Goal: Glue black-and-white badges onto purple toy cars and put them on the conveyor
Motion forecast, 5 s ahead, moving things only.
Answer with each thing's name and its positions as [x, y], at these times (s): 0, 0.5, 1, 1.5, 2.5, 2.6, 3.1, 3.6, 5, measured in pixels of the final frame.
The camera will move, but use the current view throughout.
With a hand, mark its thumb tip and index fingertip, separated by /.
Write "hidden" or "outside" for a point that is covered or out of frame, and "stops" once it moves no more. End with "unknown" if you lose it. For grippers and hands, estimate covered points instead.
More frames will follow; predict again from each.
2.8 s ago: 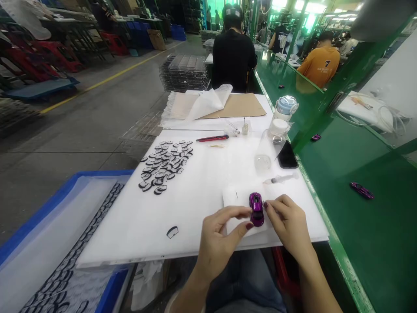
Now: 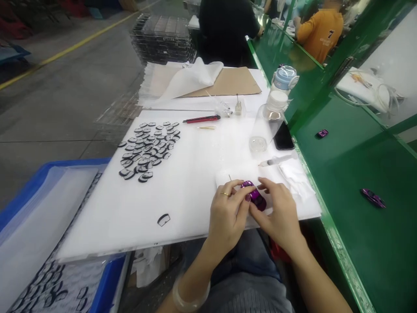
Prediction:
purple toy car: [254, 197] [373, 204] [368, 214] [352, 246] stops
purple toy car: [373, 198] [373, 198] [317, 188] [250, 204] [250, 199] [250, 199] [251, 199] [252, 198] [254, 197]
glue syringe: [276, 161] [276, 161] [276, 161] [268, 162] [298, 188] [297, 188] [299, 191] [312, 202] [303, 212]
left hand: [245, 196]/[253, 186] [250, 208]/[253, 203] [253, 211]/[251, 194] [259, 218]/[254, 202] [256, 210]/[254, 186] [256, 210]/[254, 186] [257, 209]/[254, 186] [258, 209]/[253, 187] [263, 209]/[253, 187]
right hand: [255, 198]/[259, 181] [361, 201]/[361, 200] [320, 194]/[313, 183] [262, 166]/[260, 165] [342, 181]/[298, 204] [344, 180]/[298, 204] [344, 181]/[297, 206] [364, 207]/[303, 212] [362, 231]/[295, 224]

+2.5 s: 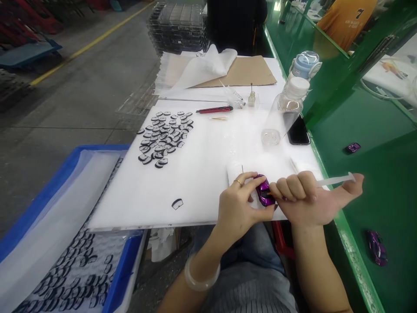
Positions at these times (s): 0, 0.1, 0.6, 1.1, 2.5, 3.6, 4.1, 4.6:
glue syringe: [316, 183] [315, 184] [317, 186] [332, 199] [322, 208] hidden [274, 147] [274, 147]
thin metal pin: [242, 169] [242, 169] [242, 169] [242, 169] [242, 169] [238, 169] [274, 191] [279, 189]
left hand: [268, 203]/[267, 179] [267, 203]/[267, 179] [268, 202]/[267, 179] [269, 202]/[266, 179] [274, 203]/[266, 180] [270, 202]/[265, 189] [271, 202]/[267, 182] [270, 201]/[267, 182]
right hand: [372, 178]/[316, 200] [375, 177]/[316, 200] [376, 178]/[314, 202] [401, 208]/[321, 208] [401, 233]/[312, 220] [244, 170]/[239, 174] [287, 195]/[288, 192] [289, 192]/[289, 194]

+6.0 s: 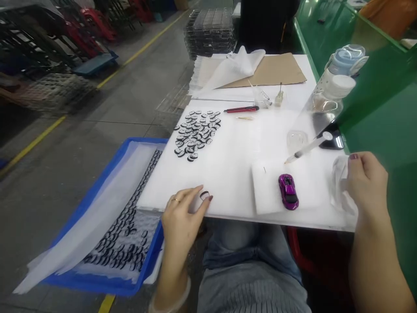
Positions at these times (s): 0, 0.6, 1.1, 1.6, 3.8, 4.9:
purple toy car: outside outside outside outside [330, 183] [330, 183]
white wiping cloth: [341, 184] [375, 204] outside outside hidden [289, 210]
black-and-white badge: [205, 196] hidden hidden [218, 188] [232, 180] [280, 219]
right hand: [351, 159]/[345, 164] outside outside outside unknown

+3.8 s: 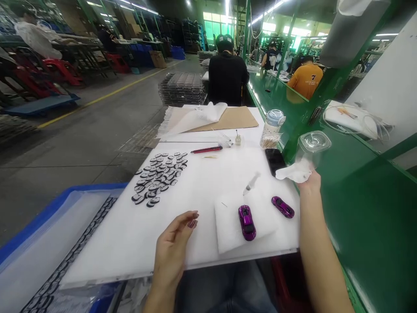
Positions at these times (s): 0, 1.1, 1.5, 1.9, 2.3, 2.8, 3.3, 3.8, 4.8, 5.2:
purple toy car: [247, 222] [247, 222] [247, 222] [247, 222] [247, 222] [247, 222] [245, 219] [244, 221] [237, 224] [232, 224]
white wiping cloth: hidden [237, 237] [235, 240] [256, 279] [251, 282] [243, 250] [269, 235] [269, 232] [278, 238] [279, 210]
black-and-white badge: [193, 221] [224, 251] [224, 247] [232, 251] [232, 252] [229, 247] [249, 228] hidden hidden hidden
left hand: [194, 219]/[193, 214] [222, 250]/[230, 239] [224, 247]/[232, 236] [237, 254]/[240, 241] [233, 252]/[239, 242] [228, 249]/[233, 237] [251, 231]/[253, 221] [244, 227]/[247, 218] [246, 231]/[248, 219] [238, 223]/[248, 218]

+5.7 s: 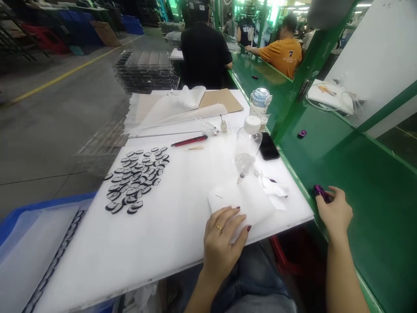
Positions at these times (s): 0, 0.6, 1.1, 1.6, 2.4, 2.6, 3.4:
purple toy car: [321, 193] [339, 237] stops
purple toy car: [283, 184] [288, 182] [242, 213] [244, 214] [246, 209] stops
glue syringe: [244, 171] [244, 171] [244, 171] [262, 170] [285, 192] [285, 193] [284, 216]
left hand: [242, 223]/[245, 218] [239, 224]/[245, 218] [239, 226]/[237, 206] [249, 229]/[248, 201] [250, 218]/[246, 198] stops
right hand: [317, 195]/[327, 185] [291, 190]/[295, 174] [259, 206]/[247, 198] [245, 175]/[241, 183] [314, 178]/[285, 206] [315, 180]/[284, 206] [331, 215]/[286, 227]

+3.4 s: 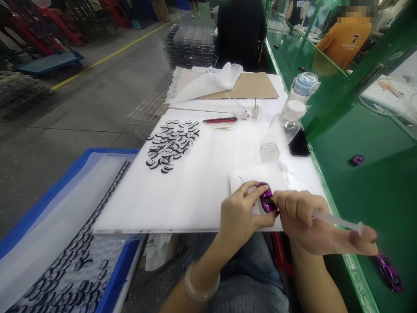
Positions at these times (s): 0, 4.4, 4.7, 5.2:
glue syringe: [319, 216] [271, 169] stops
white wiping cloth: [291, 174] [304, 212] [275, 212] [269, 219]
black-and-white badge: hidden [225, 217] [249, 223] [254, 224]
left hand: [270, 207]/[268, 187] [218, 216]/[232, 206] [241, 216]/[252, 210] [248, 221]/[254, 213]
right hand: [392, 232]/[314, 228] [301, 210]/[304, 209] [273, 221]/[271, 219] [272, 228]/[263, 226]

